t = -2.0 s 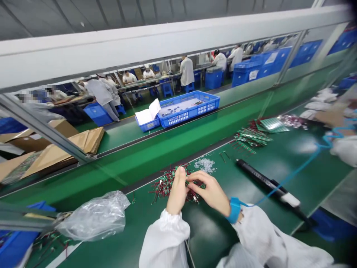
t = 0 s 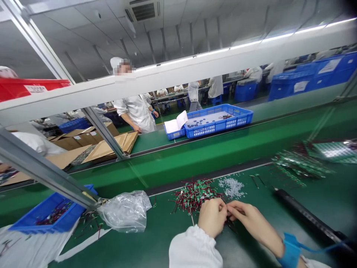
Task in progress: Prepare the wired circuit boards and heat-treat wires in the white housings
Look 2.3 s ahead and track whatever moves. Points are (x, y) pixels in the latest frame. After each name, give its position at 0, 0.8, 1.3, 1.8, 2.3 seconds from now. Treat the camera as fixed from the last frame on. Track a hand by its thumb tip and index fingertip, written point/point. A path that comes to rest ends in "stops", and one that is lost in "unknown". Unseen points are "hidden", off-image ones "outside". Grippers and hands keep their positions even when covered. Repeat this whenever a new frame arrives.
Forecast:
green circuit board strip with red and black wires: (228, 214) (226, 207) (224, 204) (231, 201) (229, 204)
left hand: (225, 208)/(231, 215) (224, 197)/(229, 201) (221, 196)/(226, 203) (230, 197)/(233, 202) (228, 201)/(235, 202)
right hand: (227, 208)/(224, 213) (224, 203)/(223, 205) (224, 205)/(225, 209) (230, 205)/(232, 209) (231, 200)/(225, 197)

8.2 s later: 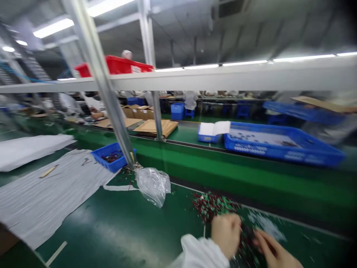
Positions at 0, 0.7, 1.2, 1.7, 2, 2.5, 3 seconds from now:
green circuit board strip with red and black wires: hidden outside outside outside (251, 257) (252, 252) (255, 259)
left hand: (241, 223)/(247, 231) (208, 208)/(212, 212) (222, 229)/(230, 233) (259, 238)/(258, 232) (259, 256)/(257, 261) (257, 248)/(254, 262) (258, 249)/(255, 265)
right hand: (251, 231)/(246, 227) outside outside outside (263, 252)/(261, 249) (260, 245)/(258, 245) (266, 249)/(262, 246)

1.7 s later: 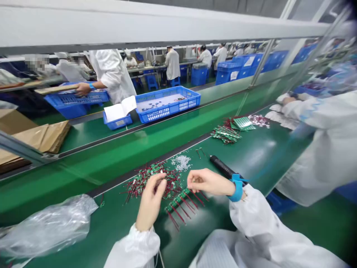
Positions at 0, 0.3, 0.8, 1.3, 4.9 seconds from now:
green circuit board strip with red and black wires: (179, 199) (172, 195) (171, 191) (175, 193) hidden
left hand: (167, 182)/(169, 177) (174, 190)/(177, 192) (172, 187)/(175, 194) (174, 186)/(177, 195) unknown
right hand: (188, 187)/(190, 187) (175, 186)/(175, 184) (173, 183)/(174, 183) (177, 181)/(176, 182) unknown

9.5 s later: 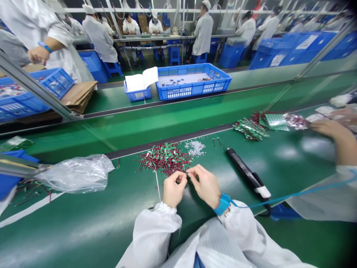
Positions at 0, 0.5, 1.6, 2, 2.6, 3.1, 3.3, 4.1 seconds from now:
left hand: (186, 176)/(187, 181) (164, 166)/(165, 161) (185, 176)/(187, 182) (184, 177)/(187, 181) (185, 173)/(186, 178) (185, 174)/(187, 178) (185, 176)/(187, 180) (169, 169)/(171, 164)
right hand: (191, 174)/(187, 175) (192, 178)/(189, 176) (189, 175)/(187, 175) (189, 175)/(185, 175) (187, 174)/(185, 176) (188, 174)/(186, 175) (189, 176)/(188, 179) (185, 188)/(184, 183)

